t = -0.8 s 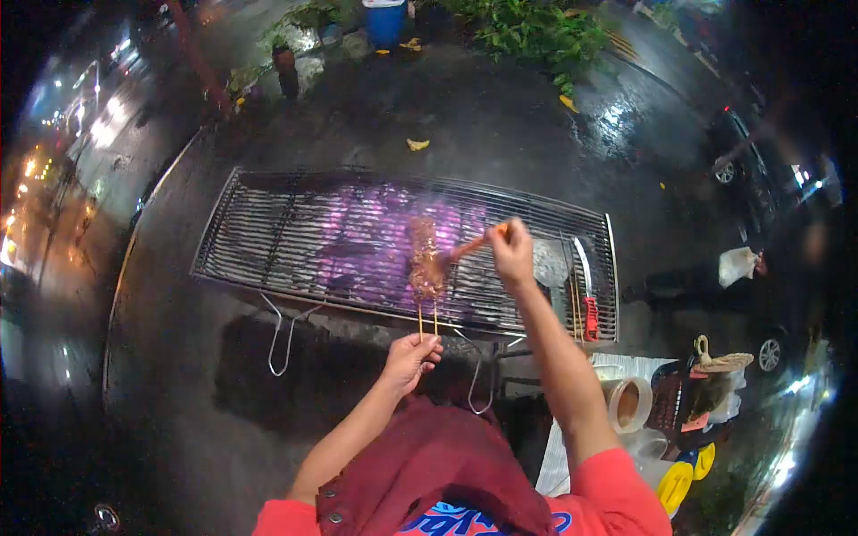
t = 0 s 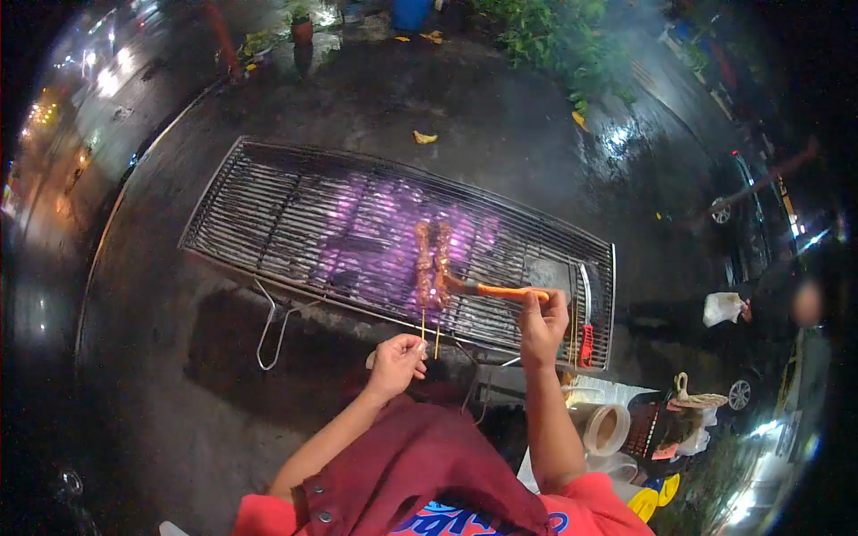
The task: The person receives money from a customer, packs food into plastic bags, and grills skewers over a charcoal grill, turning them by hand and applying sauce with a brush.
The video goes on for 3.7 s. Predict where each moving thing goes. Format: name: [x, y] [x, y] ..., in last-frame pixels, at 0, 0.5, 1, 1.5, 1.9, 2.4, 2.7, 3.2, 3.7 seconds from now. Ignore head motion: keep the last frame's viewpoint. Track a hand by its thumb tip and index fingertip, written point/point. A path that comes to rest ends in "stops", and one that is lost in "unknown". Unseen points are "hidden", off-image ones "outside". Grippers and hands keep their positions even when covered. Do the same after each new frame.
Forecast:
basting brush with orange handle: [493, 291] [433, 266] [562, 365] [517, 313] [467, 284] [556, 363] [553, 440] [557, 428] [557, 428]
left hand: [424, 343]/[425, 346] [417, 340]/[418, 343] [430, 344]/[419, 337] [446, 348]/[435, 352] [433, 349]/[433, 353] [433, 345]/[430, 346] [448, 345]/[437, 348] [422, 344]/[410, 341] [413, 344]/[413, 345]
right hand: [527, 294]/[528, 294] [451, 294]/[447, 290] [598, 385]/[594, 389] [562, 326]/[561, 330] [501, 274]/[506, 278] [586, 389]/[587, 390] [562, 464]/[559, 463] [523, 456]/[521, 452] [431, 345]/[440, 350]

